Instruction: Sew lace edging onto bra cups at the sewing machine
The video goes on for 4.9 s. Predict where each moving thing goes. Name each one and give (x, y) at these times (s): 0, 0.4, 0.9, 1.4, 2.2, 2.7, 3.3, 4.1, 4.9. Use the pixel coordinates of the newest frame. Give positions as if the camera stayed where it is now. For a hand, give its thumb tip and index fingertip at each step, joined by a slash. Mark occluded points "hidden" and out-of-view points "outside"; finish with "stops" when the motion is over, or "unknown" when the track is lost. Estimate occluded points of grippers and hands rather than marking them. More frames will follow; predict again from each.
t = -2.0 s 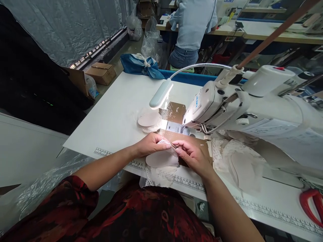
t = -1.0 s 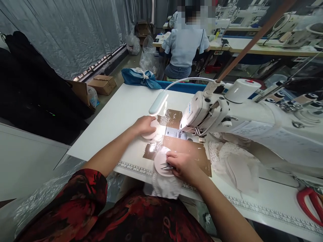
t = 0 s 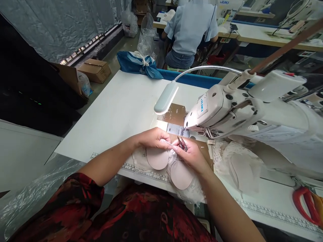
lace-covered bra cup: (182, 176) (182, 176) (182, 176) (182, 176) (182, 176) (182, 176) (186, 182) (148, 118) (143, 107)
lace-covered bra cup: (157, 157) (158, 158) (158, 158) (157, 155) (159, 156) (159, 156) (157, 159) (123, 110) (111, 105)
black thread snips: (182, 143) (175, 144) (177, 141) (181, 140) (176, 142) (176, 142) (195, 155) hidden (259, 188)
left hand: (173, 148)/(168, 148) (173, 148)/(169, 150) (173, 148)/(170, 150) (161, 145)/(165, 142) (172, 144)/(172, 145) (173, 146)/(167, 148) (168, 150)/(166, 149) (128, 114)/(132, 109) (223, 174)/(232, 170)
right hand: (173, 145)/(173, 146) (175, 146)/(172, 143) (173, 145)/(173, 140) (174, 143)/(171, 145) (178, 143)/(172, 139) (176, 145)/(173, 146) (183, 156)/(184, 149) (158, 136)/(147, 131) (244, 181)/(247, 173)

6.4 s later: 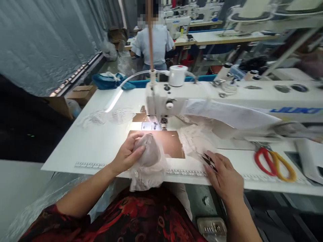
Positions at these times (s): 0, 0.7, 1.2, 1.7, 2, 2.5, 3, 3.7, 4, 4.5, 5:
bra cup with loose lace: (148, 156) (123, 161) (147, 170) (150, 149) (136, 166) (130, 185) (135, 171) (131, 177) (132, 156) (135, 159) (127, 170)
bra cup with loose lace: hidden hidden (106, 143) (98, 142) (97, 138) stops
left hand: (143, 148)/(145, 137) (120, 154)/(124, 155) (112, 126)/(114, 118) (119, 141)/(122, 122) (123, 160)/(127, 157) (127, 182)/(135, 147) (128, 169)/(132, 170) (118, 173)/(110, 175) (124, 164)/(139, 156) (108, 175)/(116, 155) (127, 169)/(131, 165)
right hand: (205, 163)/(205, 152) (125, 157)/(127, 156) (148, 159)/(149, 156) (144, 176)/(144, 169) (141, 165)/(142, 167) (127, 189)/(129, 184) (144, 162)/(142, 164) (140, 167)/(146, 174) (139, 158)/(140, 160) (138, 159)/(142, 162) (132, 160)/(135, 165)

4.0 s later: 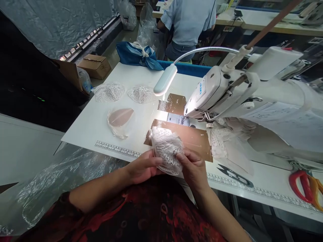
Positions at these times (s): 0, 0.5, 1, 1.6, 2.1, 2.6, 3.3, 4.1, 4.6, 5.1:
bra cup with loose lace: (167, 151) (169, 155) (160, 164) (166, 163) (172, 134) (172, 121) (173, 119) (178, 114) (165, 123) (143, 122)
bra cup with loose lace: (121, 120) (121, 120) (121, 120) (121, 120) (121, 120) (121, 120) (121, 120) (121, 120) (121, 120) (112, 127)
left hand: (163, 160)/(172, 151) (148, 169)/(155, 148) (163, 164)/(163, 159) (171, 158)/(167, 156) (164, 126)/(158, 131) (184, 135)/(181, 138) (181, 126)/(184, 126) (178, 123)/(181, 120) (154, 126)/(155, 112) (105, 128)/(110, 127)
right hand: (177, 155)/(175, 156) (175, 157)/(178, 159) (168, 155)/(170, 161) (171, 152)/(172, 156) (189, 143)/(186, 141) (190, 133)/(181, 132) (188, 134)/(179, 127) (186, 135)/(180, 131) (188, 134)/(181, 127) (183, 136)/(179, 131)

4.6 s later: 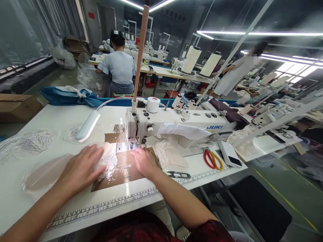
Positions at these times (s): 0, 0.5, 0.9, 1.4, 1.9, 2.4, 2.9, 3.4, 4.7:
bra cup with loose lace: (105, 160) (76, 170) (76, 170) (76, 170) (49, 179) (51, 174) stops
bra cup with loose lace: (46, 175) (26, 197) (2, 219) (96, 206) (103, 200) (109, 194) (122, 198) (116, 188) (120, 202)
left hand: (100, 164)/(99, 149) (10, 206)/(26, 197) outside (80, 197)/(89, 183) (77, 196)/(76, 178) (88, 199)/(98, 189) (109, 203)/(115, 196) (107, 196)/(109, 181) (121, 188)/(123, 191)
right hand: (136, 158)/(130, 154) (131, 162)/(128, 158) (97, 198)/(93, 191) (106, 194)/(105, 184) unknown

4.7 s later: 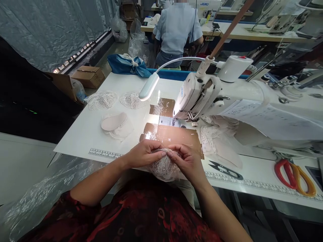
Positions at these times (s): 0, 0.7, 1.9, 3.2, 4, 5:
bra cup with loose lace: (166, 165) (156, 144) (160, 124) (164, 144) (162, 139) (159, 132)
left hand: (167, 154)/(166, 157) (151, 126)/(148, 131) (173, 129)/(174, 127) (165, 142)/(173, 142) (166, 133)/(173, 127) (165, 132)/(163, 136)
right hand: (168, 152)/(168, 152) (180, 142)/(178, 142) (179, 134)/(173, 129) (181, 135)/(174, 131) (179, 132)/(173, 128) (180, 138)/(172, 136)

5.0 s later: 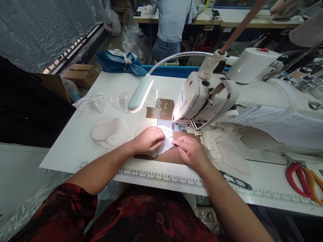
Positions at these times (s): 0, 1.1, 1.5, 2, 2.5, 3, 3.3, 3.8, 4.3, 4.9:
bra cup with loose lace: (157, 140) (156, 138) (155, 138) (154, 134) (156, 124) (155, 120) (155, 120) (158, 140) (158, 140) (158, 135)
left hand: (164, 140)/(162, 144) (163, 146)/(171, 146) (165, 147)/(172, 144) (162, 144)/(172, 138) (165, 134)/(173, 132) (165, 130)/(173, 128) (165, 130)/(171, 127) (168, 138)/(162, 137) (167, 140)/(171, 134) (166, 137)/(168, 133)
right hand: (180, 145)/(172, 143) (183, 149)/(173, 148) (180, 149)/(173, 148) (179, 147)/(173, 146) (180, 140)/(172, 136) (182, 140)/(172, 133) (182, 140)/(172, 132) (183, 141)/(174, 136) (179, 140)/(172, 136) (172, 149)/(167, 147)

